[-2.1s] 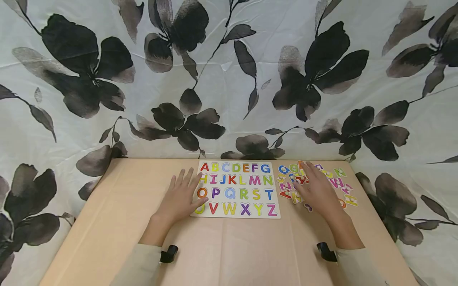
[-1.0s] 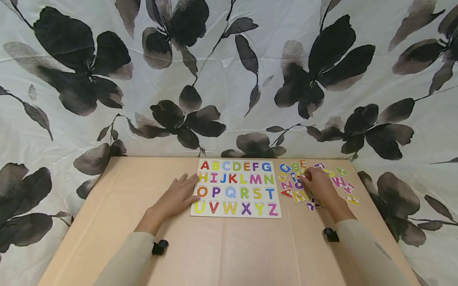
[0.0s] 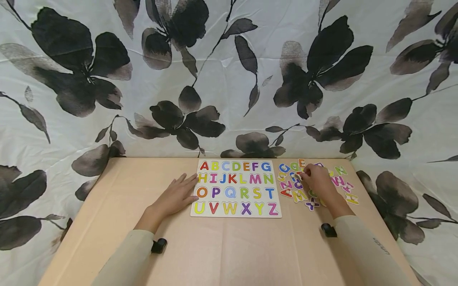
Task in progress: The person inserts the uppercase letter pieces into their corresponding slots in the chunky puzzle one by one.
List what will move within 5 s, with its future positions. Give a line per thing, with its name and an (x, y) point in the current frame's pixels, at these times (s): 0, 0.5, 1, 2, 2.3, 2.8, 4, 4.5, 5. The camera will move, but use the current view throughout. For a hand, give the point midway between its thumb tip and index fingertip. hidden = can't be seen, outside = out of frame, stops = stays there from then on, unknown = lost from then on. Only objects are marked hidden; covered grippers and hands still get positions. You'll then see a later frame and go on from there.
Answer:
red letter A piece: (301, 174) (275, 167) (242, 165) (203, 167) stops
right hand: (302, 175) (275, 168) (242, 165) (202, 166) (201, 167) (206, 164) (293, 164) (328, 169) (330, 176)

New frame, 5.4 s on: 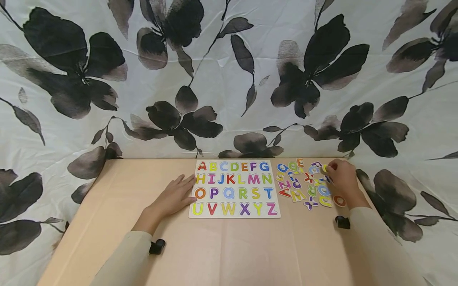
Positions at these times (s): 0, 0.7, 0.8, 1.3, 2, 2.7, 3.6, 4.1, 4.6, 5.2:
yellow letter B piece: (325, 168) (284, 159) (276, 159) (243, 161) (212, 166) stops
right hand: (328, 168) (286, 159) (278, 159) (242, 160) (211, 165) (208, 165) (227, 161) (267, 159) (303, 162) (315, 171)

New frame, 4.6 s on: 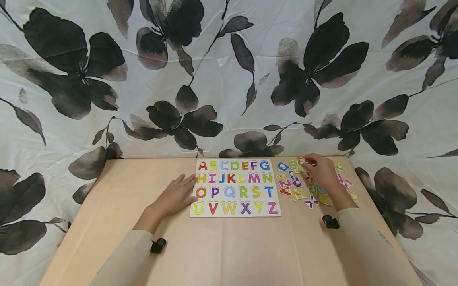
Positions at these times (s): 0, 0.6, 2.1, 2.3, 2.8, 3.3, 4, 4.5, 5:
light blue letter C piece: (319, 179) (319, 178) (282, 165) (269, 165) (236, 162) (224, 163) stops
right hand: (303, 161) (316, 169) (282, 164) (270, 164) (236, 163) (221, 164) (221, 165) (228, 161) (253, 159)

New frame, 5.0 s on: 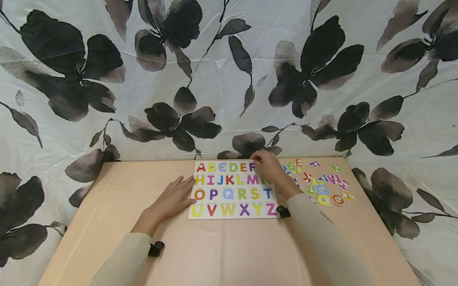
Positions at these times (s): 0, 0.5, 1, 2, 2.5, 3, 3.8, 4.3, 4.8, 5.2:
green letter D piece: (291, 166) (290, 165) (290, 163) (290, 164) (279, 164) (263, 163) (237, 160) (233, 164) stops
right hand: (251, 160) (284, 157) (290, 163) (291, 162) (279, 161) (264, 162) (237, 160) (231, 164) (230, 166) (239, 163)

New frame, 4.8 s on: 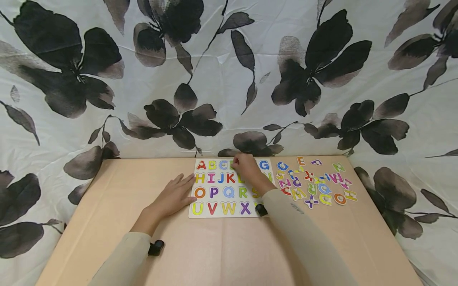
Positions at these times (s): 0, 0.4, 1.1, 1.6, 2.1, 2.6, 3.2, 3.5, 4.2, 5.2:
orange letter E piece: (301, 161) (301, 161) (301, 161) (301, 161) (300, 159) (297, 160) (276, 164) (262, 163) (244, 164) (244, 165)
right hand: (231, 166) (240, 163) (282, 159) (303, 159) (300, 160) (298, 159) (276, 165) (261, 164) (242, 165) (249, 164)

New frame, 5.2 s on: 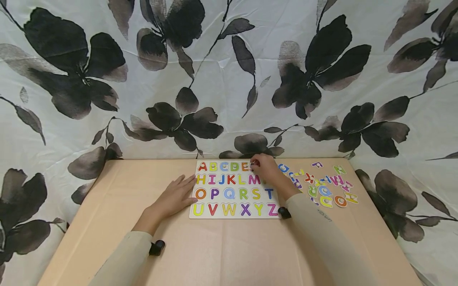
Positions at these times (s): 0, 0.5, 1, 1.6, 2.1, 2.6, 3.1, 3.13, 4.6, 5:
purple letter F piece: (317, 165) (317, 165) (317, 165) (316, 166) (315, 165) (302, 164) (279, 164) (277, 164) (254, 165) (254, 165)
right hand: (250, 165) (285, 163) (319, 160) (318, 167) (317, 165) (303, 164) (280, 165) (278, 165) (251, 165) (253, 165)

